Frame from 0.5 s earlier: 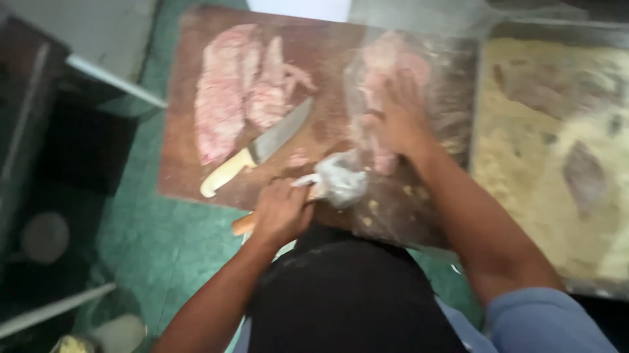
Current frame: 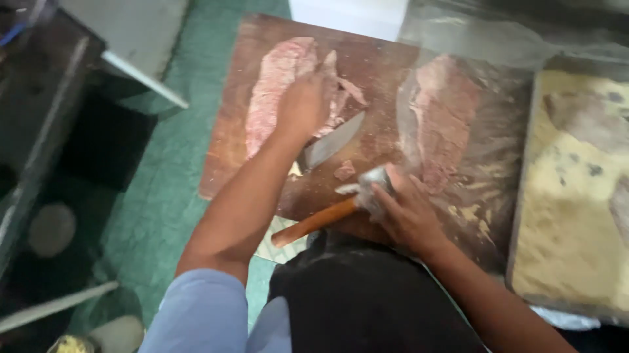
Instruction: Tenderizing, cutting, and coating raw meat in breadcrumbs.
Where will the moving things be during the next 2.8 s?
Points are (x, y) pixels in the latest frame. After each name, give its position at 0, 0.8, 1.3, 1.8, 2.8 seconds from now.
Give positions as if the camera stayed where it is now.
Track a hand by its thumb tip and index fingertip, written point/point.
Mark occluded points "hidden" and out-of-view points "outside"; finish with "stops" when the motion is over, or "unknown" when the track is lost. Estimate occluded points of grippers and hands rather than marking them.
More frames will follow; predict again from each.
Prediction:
small raw meat slice: (329, 90) (331, 80) (386, 107) (462, 177) (427, 178)
left hand: (330, 77)/(323, 82) (327, 69)/(326, 56) (387, 122)/(401, 61) (443, 210)/(446, 189) (419, 236)/(408, 216)
right hand: (375, 216)/(374, 186) (429, 148)/(458, 118) (435, 112)/(422, 96) (476, 161)/(478, 142) (439, 156)/(439, 150)

